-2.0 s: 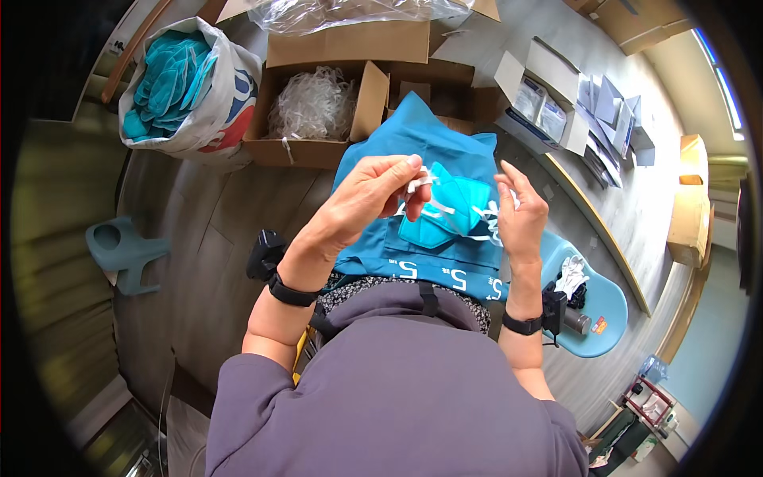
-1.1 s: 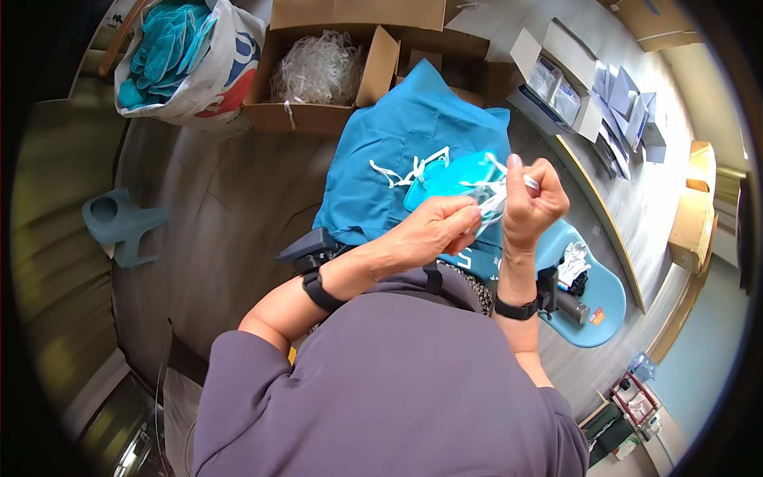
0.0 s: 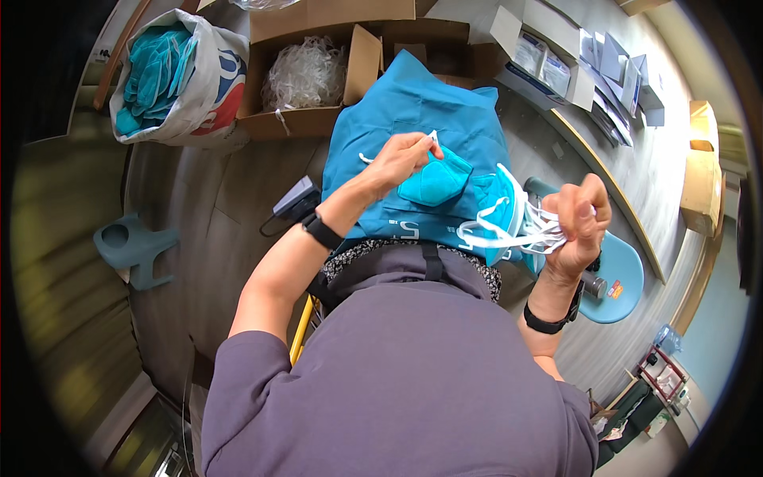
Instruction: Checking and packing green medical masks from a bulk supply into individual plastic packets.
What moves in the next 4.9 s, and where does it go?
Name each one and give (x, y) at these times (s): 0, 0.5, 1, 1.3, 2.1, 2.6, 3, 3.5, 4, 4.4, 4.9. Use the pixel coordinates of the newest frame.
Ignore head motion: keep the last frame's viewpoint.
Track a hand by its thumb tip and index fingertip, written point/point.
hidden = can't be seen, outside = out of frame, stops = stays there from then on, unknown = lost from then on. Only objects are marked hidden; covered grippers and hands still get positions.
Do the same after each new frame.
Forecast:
teal folded mask: (434, 179) (422, 194) (461, 120) (484, 134) (500, 133) (521, 128) (457, 129) (394, 114) (440, 136) (449, 125) (453, 152)
bunch of teal masks with white straps: (498, 215) (476, 205) (500, 200) (497, 199) (491, 196) (489, 185) (487, 187) (456, 203) (466, 197) (474, 186) (452, 172)
left hand: (431, 142)/(433, 160) (432, 167)/(429, 158) (428, 107)/(418, 107) (448, 111)/(446, 109) (467, 164)/(458, 161) (331, 140)/(338, 171) (382, 99)/(396, 136) (432, 162)/(427, 187) (460, 172)/(445, 201) (416, 206)/(402, 232) (400, 161)/(414, 161)
right hand: (584, 206)/(582, 217) (489, 189)/(499, 205) (488, 157)/(519, 147) (490, 131)/(488, 124) (526, 111)/(509, 113) (540, 114)/(524, 116) (496, 127)/(512, 133) (423, 155)/(413, 142) (482, 127)/(480, 120) (508, 118)/(507, 114) (493, 155)/(490, 162)

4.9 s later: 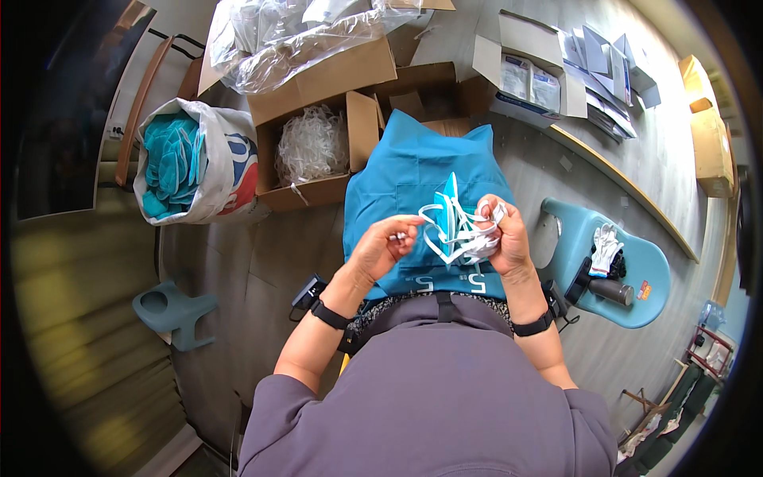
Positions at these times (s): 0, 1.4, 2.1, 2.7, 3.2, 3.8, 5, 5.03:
teal folded mask: (448, 212) (431, 260) (426, 253) (413, 228) (416, 249) (419, 242) (452, 263) (460, 264)
bunch of teal masks with white straps: (453, 229) (473, 241) hidden hidden hidden hidden hidden hidden
left hand: (407, 225)/(420, 221) (444, 248)/(441, 222) (414, 227)/(414, 218) (433, 259)/(433, 254) (443, 281)/(442, 278) (396, 262)/(432, 258) (424, 279)/(441, 294) (426, 282)/(434, 288)
right hand: (489, 204)/(486, 212) (409, 317)/(395, 313) (458, 246)/(462, 239) (443, 263)/(448, 258) (456, 273)/(465, 277) (437, 294)/(442, 291) (468, 290)/(463, 288) (467, 290)/(463, 290)

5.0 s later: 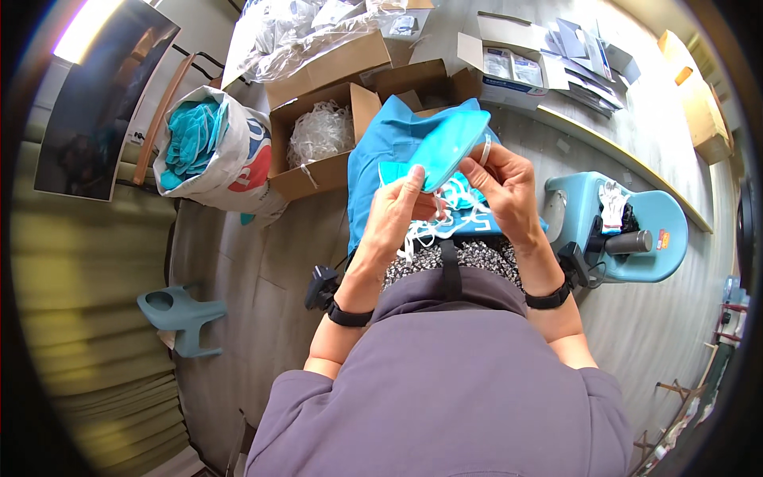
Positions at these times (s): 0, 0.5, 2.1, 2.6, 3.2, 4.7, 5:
teal folded mask: (449, 145) (444, 182) (416, 259) (455, 250) (423, 269) (425, 240) (419, 232)
teal folded mask: (463, 193) (463, 193) (467, 141) (393, 173) (413, 181) (390, 138) (394, 126)
left hand: (421, 170)/(433, 193) (442, 197)/(416, 213) (425, 203)/(419, 193) (454, 179)/(450, 183) (442, 217)/(438, 225) (415, 168)/(408, 157) (414, 168)/(404, 161)
right hand: (460, 163)/(457, 166) (488, 136)/(490, 143) (493, 152)/(506, 154) (464, 145)/(460, 150) (453, 190)/(447, 184) (430, 172)/(435, 163) (424, 177)/(426, 170)

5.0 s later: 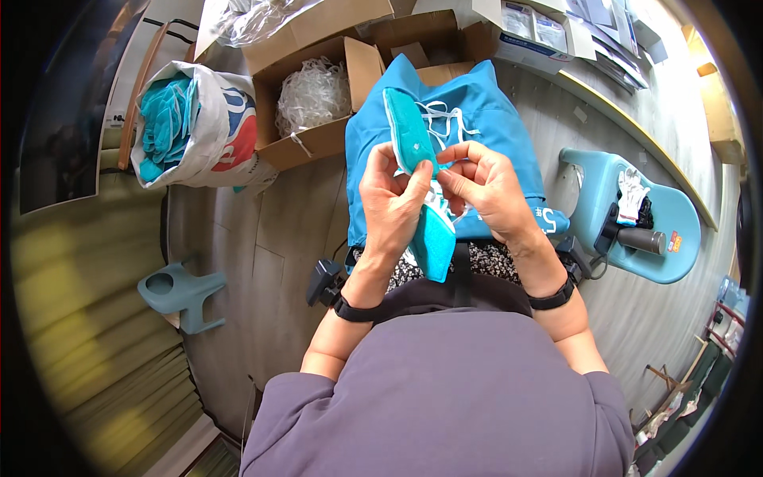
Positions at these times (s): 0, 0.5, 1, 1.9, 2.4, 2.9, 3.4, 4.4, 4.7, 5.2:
teal folded mask: (433, 244) (409, 241) (378, 202) (428, 217) (418, 266) (434, 269) (404, 294) (362, 223) (393, 232) (425, 246)
teal folded mask: (409, 131) (407, 136) (456, 143) (436, 115) (436, 164) (425, 160) (381, 189) hidden hidden hidden
left hand: (428, 164)/(416, 152) (405, 161)/(402, 148) (414, 144)/(433, 158) (438, 153)/(426, 155) (434, 186)/(424, 191) (437, 192)/(433, 178) (390, 213)/(385, 194) (347, 154)/(363, 183) (398, 167)/(396, 173) (427, 175)/(431, 180)
right hand: (440, 175)/(442, 162) (503, 134)/(508, 139) (465, 128)/(465, 112) (432, 142)/(446, 135) (501, 113)/(506, 116) (454, 189)/(461, 187) (478, 144)/(482, 148) (430, 165)/(433, 157) (417, 159)/(422, 155) (444, 196)/(454, 194)

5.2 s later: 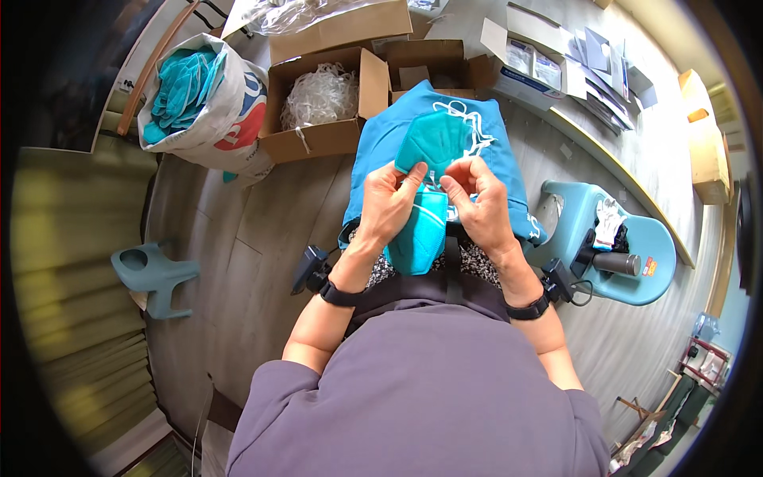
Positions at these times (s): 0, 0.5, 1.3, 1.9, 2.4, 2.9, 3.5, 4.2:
teal folded mask: (417, 234) (421, 250) (415, 265) (413, 247) (372, 257) (404, 237) (396, 224) (413, 242)
teal folded mask: (433, 143) (421, 163) (418, 165) (402, 146) (445, 137) (419, 139) (373, 111) (386, 137)
left hand: (427, 167)/(429, 174) (422, 190)/(414, 190) (426, 202)/(426, 196) (411, 179)/(409, 168) (400, 167)/(410, 167) (417, 167)/(402, 176) (381, 152)/(378, 144) (404, 172)/(399, 160)
right hand: (440, 187)/(450, 186) (470, 152)/(473, 150) (459, 164)/(460, 162) (434, 178)/(440, 174) (458, 156)/(456, 131) (458, 138)/(466, 126) (456, 137)/(454, 121) (465, 124)/(467, 130)

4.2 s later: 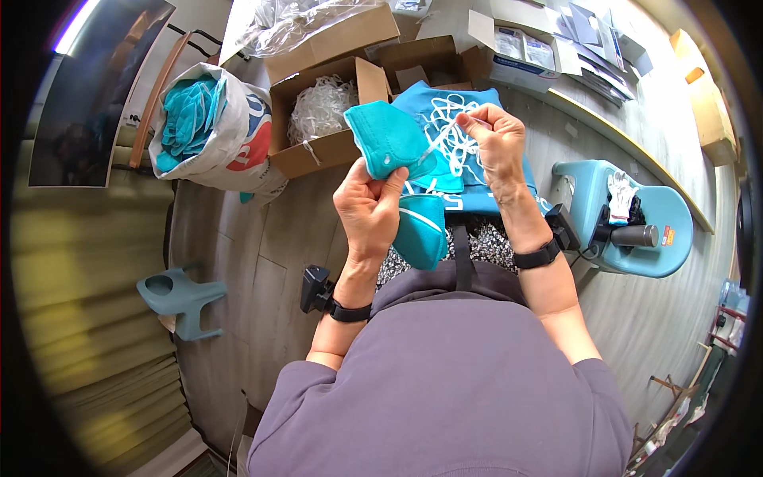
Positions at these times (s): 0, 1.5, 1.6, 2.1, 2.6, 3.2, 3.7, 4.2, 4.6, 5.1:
teal folded mask: (420, 233) (393, 218) (400, 223) (417, 237) (399, 236) (411, 242) (374, 255) (398, 244) (413, 244) (400, 234)
teal folded mask: (441, 175) (423, 152) (419, 155) (424, 146) (389, 141) (399, 159) (420, 156) (433, 157) (440, 155) (393, 139)
left hand: (403, 168)/(397, 157) (419, 168)/(421, 177) (422, 169)/(424, 179) (429, 167)/(432, 179) (385, 158)/(393, 163) (407, 179)/(400, 168) (384, 168)/(389, 185) (414, 182)/(394, 159) (426, 177)/(408, 189) (390, 160)/(384, 169)
right hand: (458, 114)/(460, 120) (418, 190)/(429, 173) (420, 187)/(429, 171) (439, 163)/(440, 166) (446, 147)/(444, 135) (441, 160)/(445, 160) (452, 143)/(448, 132) (458, 140)/(456, 145) (441, 157)/(446, 147) (443, 149)/(443, 142)

